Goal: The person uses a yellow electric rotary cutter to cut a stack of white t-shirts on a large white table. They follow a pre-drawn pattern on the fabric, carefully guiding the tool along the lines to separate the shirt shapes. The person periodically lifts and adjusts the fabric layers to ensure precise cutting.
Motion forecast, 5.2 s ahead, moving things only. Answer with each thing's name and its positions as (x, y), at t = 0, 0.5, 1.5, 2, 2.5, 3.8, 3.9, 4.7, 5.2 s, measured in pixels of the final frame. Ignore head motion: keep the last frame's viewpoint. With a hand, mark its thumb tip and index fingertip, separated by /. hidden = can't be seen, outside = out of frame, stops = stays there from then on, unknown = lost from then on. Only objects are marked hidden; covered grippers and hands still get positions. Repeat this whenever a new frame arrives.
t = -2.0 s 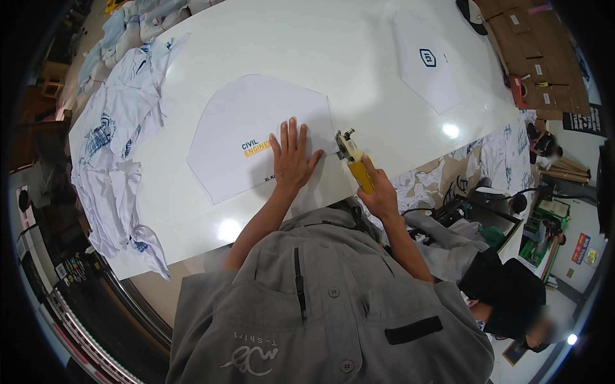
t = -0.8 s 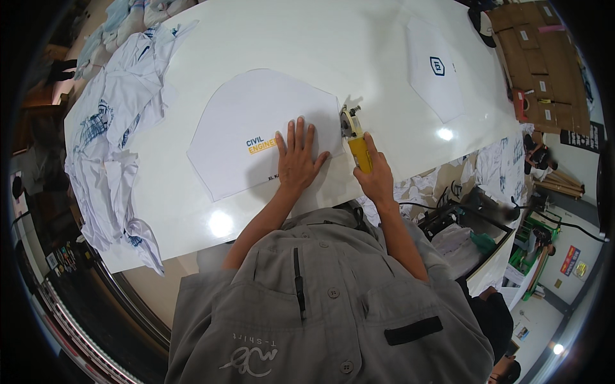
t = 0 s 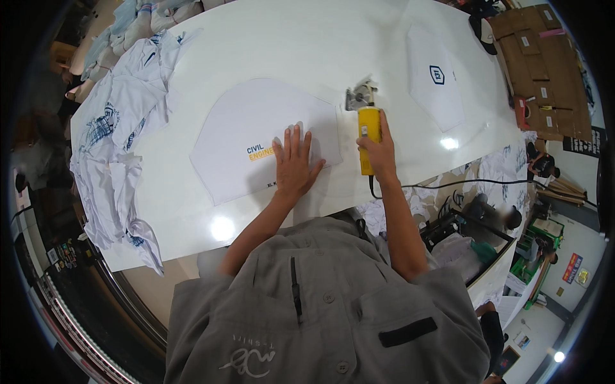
yellow electric rotary cutter: (368, 123) (421, 173) (333, 194) (328, 190) (327, 187) (319, 167) (318, 166) (301, 136) (399, 151)
white sleeve piece with CIVIL ENGINEER print: (264, 139) (335, 109) (352, 104) stops
left hand: (324, 161)/(308, 133) (386, 110)/(370, 88) (290, 165)/(281, 143) unknown
right hand: (362, 140)/(383, 109) (413, 191)/(434, 163) (331, 217)/(342, 185) (327, 215)/(340, 181) (328, 214)/(340, 178) (321, 194)/(330, 157) (321, 193)/(330, 155) (307, 164)/(312, 123) (388, 168)/(414, 139)

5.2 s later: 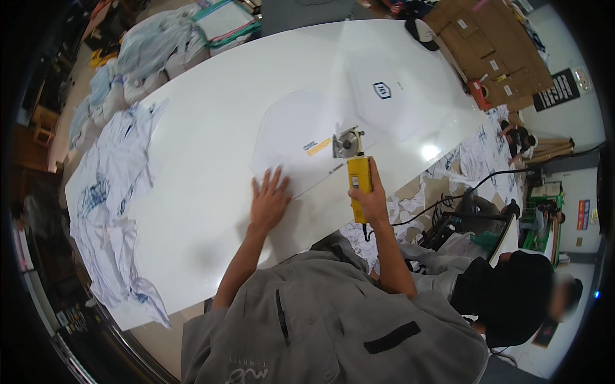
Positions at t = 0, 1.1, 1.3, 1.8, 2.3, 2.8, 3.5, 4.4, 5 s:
yellow electric rotary cutter: (357, 173) (418, 178) (404, 170) (414, 163) (412, 177) (377, 185) (360, 195) (359, 188) (353, 185)
white sleeve piece with CIVIL ENGINEER print: (307, 140) (243, 159) (242, 166) stops
white sleeve piece with 131 badge: (380, 92) (380, 92) (348, 133) (342, 130) (372, 105) (371, 116) stops
left hand: (288, 196)/(286, 176) (296, 163)/(290, 160) (327, 164)/(313, 149) (370, 126)/(356, 108) (367, 105)/(362, 91) (341, 170)/(338, 154) (283, 142)/(281, 141) (323, 187)/(323, 176) (325, 185)/(324, 175)
right hand: (352, 191)/(370, 158) (415, 193)/(426, 168) (406, 190)/(411, 161) (413, 178)/(420, 151) (411, 195)/(419, 169) (380, 208)/(387, 179) (359, 215)/(371, 186) (362, 212)/(368, 180) (353, 208)/(364, 174)

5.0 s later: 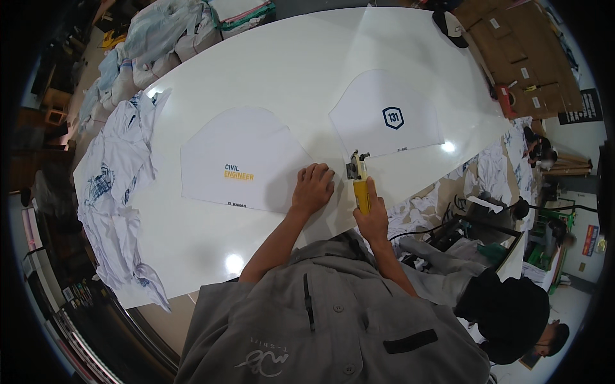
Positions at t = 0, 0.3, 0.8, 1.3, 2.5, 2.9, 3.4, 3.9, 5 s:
yellow electric rotary cutter: (360, 187) (359, 184) (358, 176) (356, 170) (340, 133) (368, 142) (463, 156) (438, 179) (427, 158)
white sleeve piece with 131 badge: (387, 114) (387, 114) (387, 114) (387, 114) (387, 114) (387, 114) (387, 114) (343, 112) (344, 112)
left hand: (331, 184)/(331, 174) (332, 184)/(332, 173) (332, 185)/(332, 173) (332, 185)/(332, 173) (334, 187)/(334, 174) (341, 176)/(337, 157) (392, 181)/(387, 168) (308, 133)/(295, 112) (355, 149)/(342, 127)
right hand: (358, 211)/(373, 177) (358, 208)/(372, 175) (358, 200)/(372, 166) (359, 196)/(372, 160) (347, 157)/(355, 121) (366, 162)/(378, 125) (448, 172)/(465, 149) (425, 206)/(434, 177) (416, 184)/(423, 153)

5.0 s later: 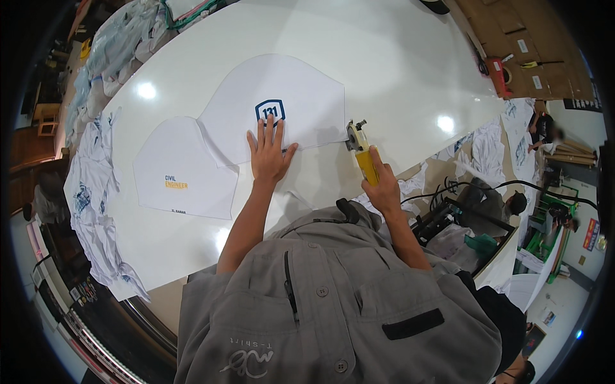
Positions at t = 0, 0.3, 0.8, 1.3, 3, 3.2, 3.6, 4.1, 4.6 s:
yellow electric rotary cutter: (363, 158) (362, 154) (360, 142) (360, 123) (398, 32) stops
white sleeve piece with CIVIL ENGINEER print: (183, 172) (183, 172) (183, 172) (183, 172) (183, 172) (175, 168) (208, 152) (357, 211) (455, 171)
white sleeve piece with 131 badge: (274, 107) (274, 106) hidden hidden (269, 115) (272, 118) (287, 134) (372, 213) (450, 169)
right hand: (366, 182)/(375, 146) (365, 178)/(373, 141) (362, 167)/(371, 130) (363, 147)/(371, 110) (357, 165)/(364, 150) (309, 210)/(310, 192) (362, 239)/(373, 228) (358, 210)/(358, 196) (451, 165)/(461, 167)

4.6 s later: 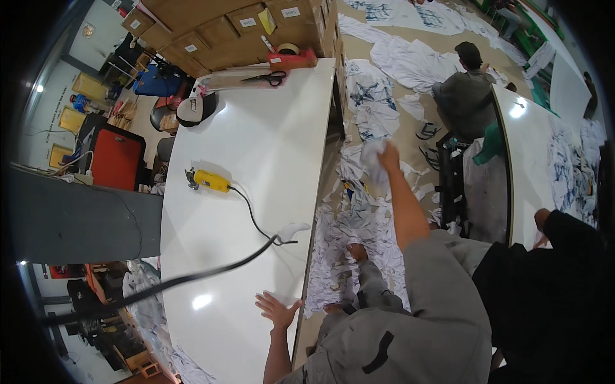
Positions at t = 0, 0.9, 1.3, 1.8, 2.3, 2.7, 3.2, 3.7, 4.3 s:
large white fabric with blue crane print: outside outside outside outside outside (236, 381) (243, 347) (243, 350) (231, 357)
left hand: (303, 302)/(262, 294) (310, 295)/(276, 289) (271, 333)/(266, 327) outside outside (258, 364)/(260, 360) (269, 362)/(265, 362) (266, 368)/(261, 367) (227, 383)/(217, 377)
right hand: (376, 153)/(384, 139) (344, 291)/(348, 289) (228, 259)/(217, 226) (260, 227)/(270, 211) (226, 298)/(222, 287) (244, 347)/(253, 344) (236, 263)/(239, 253) (264, 354)/(264, 350) (217, 350)/(200, 344)

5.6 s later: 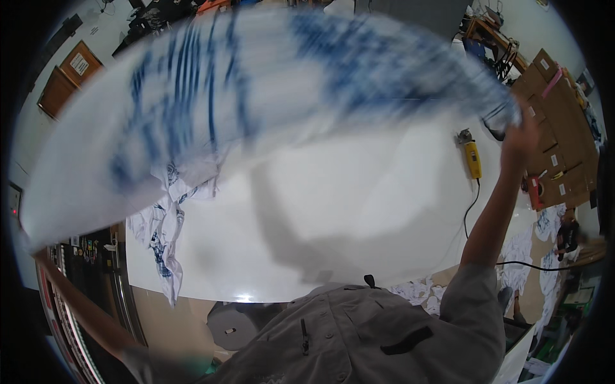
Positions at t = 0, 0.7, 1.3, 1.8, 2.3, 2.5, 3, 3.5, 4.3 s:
yellow electric rotary cutter: (471, 156) (471, 156) (471, 156) (471, 156) (469, 148) (467, 155) (458, 183) (425, 277) (411, 278)
large white fabric with blue crane print: (269, 96) (268, 178) (285, 182) (292, 203) (289, 201) (291, 202) (291, 199) (300, 213) (300, 212)
right hand: (505, 112)/(505, 87) (355, 222)/(347, 214) (385, 201)/(398, 187) (398, 246)/(407, 234) (463, 153)/(477, 149) (463, 153)/(473, 150) (455, 178)/(451, 182) (419, 286)/(428, 271) (408, 296)/(418, 268)

